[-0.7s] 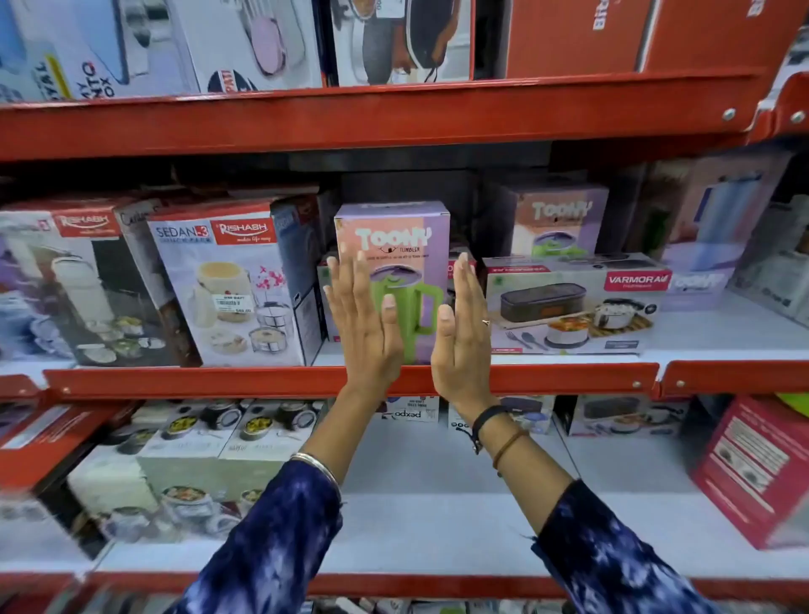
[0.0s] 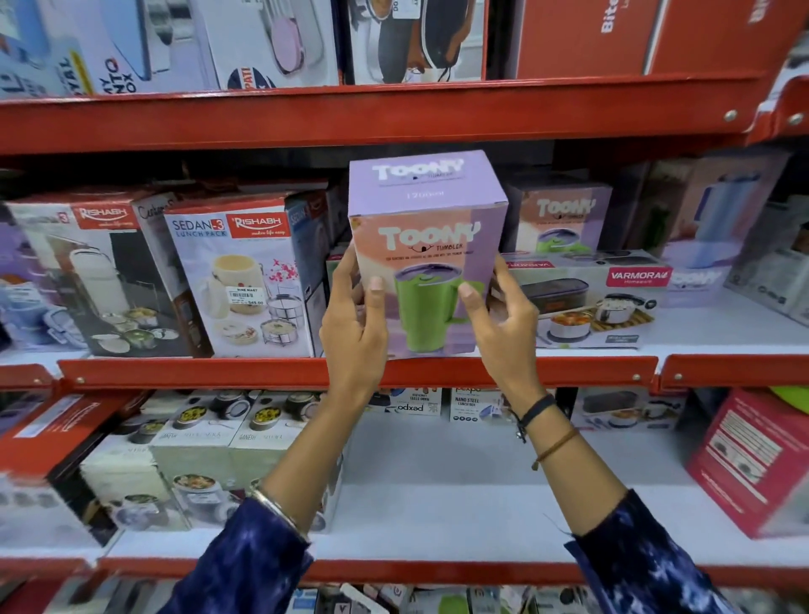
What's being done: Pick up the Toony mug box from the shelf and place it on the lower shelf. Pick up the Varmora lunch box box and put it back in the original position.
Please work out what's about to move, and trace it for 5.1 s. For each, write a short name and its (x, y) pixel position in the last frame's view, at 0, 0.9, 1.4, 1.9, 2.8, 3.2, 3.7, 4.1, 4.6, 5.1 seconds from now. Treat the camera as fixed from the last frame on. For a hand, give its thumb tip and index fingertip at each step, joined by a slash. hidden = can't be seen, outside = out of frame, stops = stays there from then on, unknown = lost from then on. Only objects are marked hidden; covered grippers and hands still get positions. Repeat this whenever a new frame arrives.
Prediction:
purple Toony mug box: (426, 272) (490, 462) (485, 470) (477, 479) stops
white Varmora lunch box carton: (584, 304) (584, 304) (584, 304) (584, 304) (592, 296) (571, 319) (527, 332) (444, 295) (408, 311) (406, 313)
left hand: (375, 276)/(356, 243) (442, 480)/(433, 440) (447, 477)/(441, 447) (462, 449)/(444, 422) (493, 308)/(489, 284) (460, 338)/(454, 305) (415, 349)/(406, 318) (362, 317)/(344, 289) (389, 333)/(353, 299) (400, 337)/(361, 308)
right hand: (461, 283)/(484, 248) (519, 485)/(533, 442) (511, 487)/(518, 454) (542, 466)/(543, 442) (694, 296)/(691, 276) (684, 321)/(697, 292) (638, 336)/(645, 309) (535, 311)/(545, 278) (482, 325)/(496, 283) (477, 332)/(479, 294)

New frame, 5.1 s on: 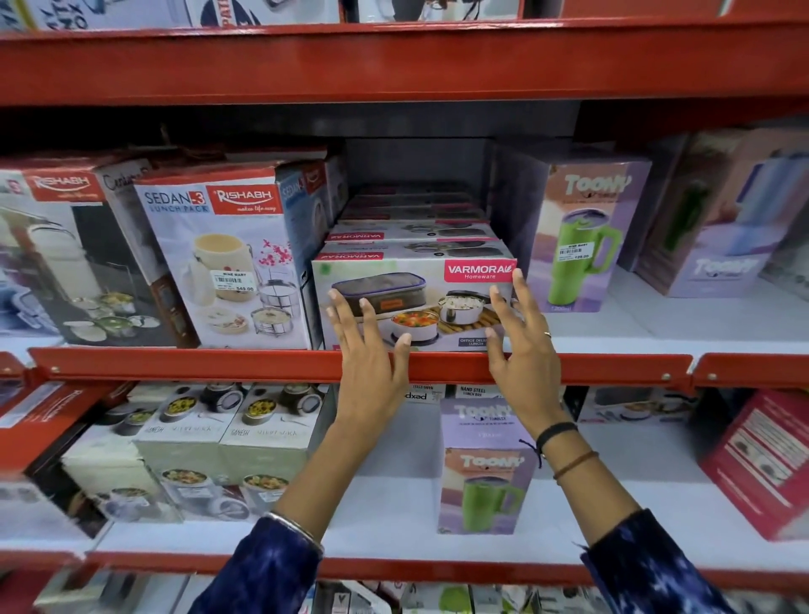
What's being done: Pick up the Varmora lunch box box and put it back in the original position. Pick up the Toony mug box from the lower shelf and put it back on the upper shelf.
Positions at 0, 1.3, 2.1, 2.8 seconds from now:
purple Toony mug box: (484, 477) (527, 472) (584, 431) (642, 261)
left hand: (407, 329)/(364, 295) (482, 503)/(462, 460) (529, 409)/(515, 391) (570, 290)/(566, 248)
right hand: (493, 325)/(497, 282) (584, 498)/(587, 453) (646, 435)/(637, 393) (681, 287)/(701, 249)

